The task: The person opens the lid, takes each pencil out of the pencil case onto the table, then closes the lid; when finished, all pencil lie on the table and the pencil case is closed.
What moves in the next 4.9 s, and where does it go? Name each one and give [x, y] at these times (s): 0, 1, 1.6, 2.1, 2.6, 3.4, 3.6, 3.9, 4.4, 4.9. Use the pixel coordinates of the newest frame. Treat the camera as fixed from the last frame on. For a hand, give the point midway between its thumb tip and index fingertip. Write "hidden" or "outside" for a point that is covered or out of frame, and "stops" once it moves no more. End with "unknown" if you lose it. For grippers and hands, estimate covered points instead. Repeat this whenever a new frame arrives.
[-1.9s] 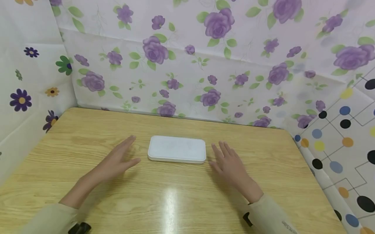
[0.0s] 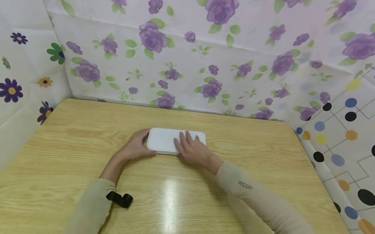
white pencil case lid: [176, 140] [175, 140] [174, 137] [175, 133] [178, 125] [179, 120] stops
right hand: [175, 146] [178, 145] [192, 143] [194, 137] [199, 122] [203, 114] stops

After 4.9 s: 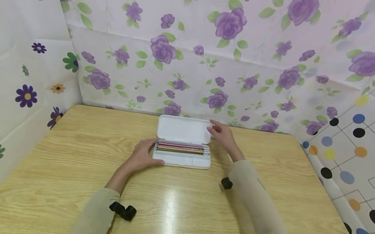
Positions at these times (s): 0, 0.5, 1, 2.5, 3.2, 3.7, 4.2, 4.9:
red striped pencil: hidden hidden hidden [178, 148] [184, 136] [200, 133] [215, 136] [221, 151]
right hand: [206, 124] [212, 125] [194, 144] [187, 148] [189, 143] [199, 143] [212, 143] [218, 153]

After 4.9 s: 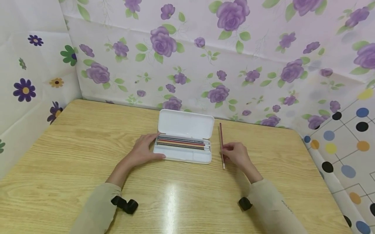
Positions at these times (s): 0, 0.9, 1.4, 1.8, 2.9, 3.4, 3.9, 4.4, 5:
yellow striped pencil: hidden hidden hidden hidden [177, 144] [177, 144] [177, 143] [181, 134] [202, 119]
right hand: [219, 149] [218, 147] [214, 137] [198, 139] [184, 145] [184, 145] [185, 144] [188, 137] [201, 126]

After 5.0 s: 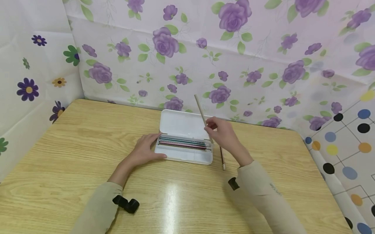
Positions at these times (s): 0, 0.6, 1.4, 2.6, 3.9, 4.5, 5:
yellow striped pencil: [203, 119] [230, 125] [232, 144] [225, 147] stops
red striped pencil: [182, 146] [182, 146] [182, 146] [182, 146] [182, 146] [180, 143] [182, 136]
right hand: [203, 126] [227, 126] [229, 144] [225, 141] [187, 146] [186, 146] [188, 139]

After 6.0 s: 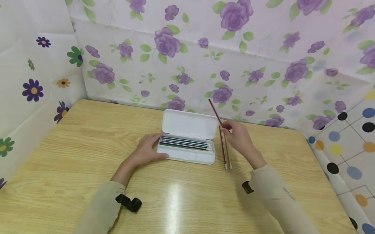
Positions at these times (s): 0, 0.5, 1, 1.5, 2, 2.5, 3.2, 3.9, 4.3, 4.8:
red striped pencil: [220, 122] [235, 132] [235, 144] [235, 146] [228, 146] stops
black striped pencil: [183, 146] [183, 146] [183, 146] [183, 146] [183, 146] [183, 146] [183, 146] [179, 146] [179, 145] [185, 136]
right hand: [219, 128] [231, 135] [230, 146] [229, 146] [230, 142] [219, 135] [192, 142] [187, 145] [187, 144] [192, 138]

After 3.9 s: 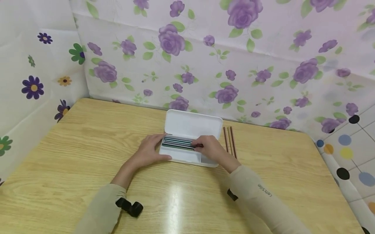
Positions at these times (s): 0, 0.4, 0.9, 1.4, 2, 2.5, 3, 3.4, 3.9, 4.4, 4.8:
black striped pencil: [182, 148] [182, 147] [189, 137] [208, 121] [235, 128] [244, 145] [243, 147] [244, 148] [245, 149] [246, 152] [246, 152]
right hand: [191, 147] [190, 146] [196, 139] [209, 128] [233, 131] [240, 144] [237, 148] [237, 148] [237, 148] [238, 142] [221, 139]

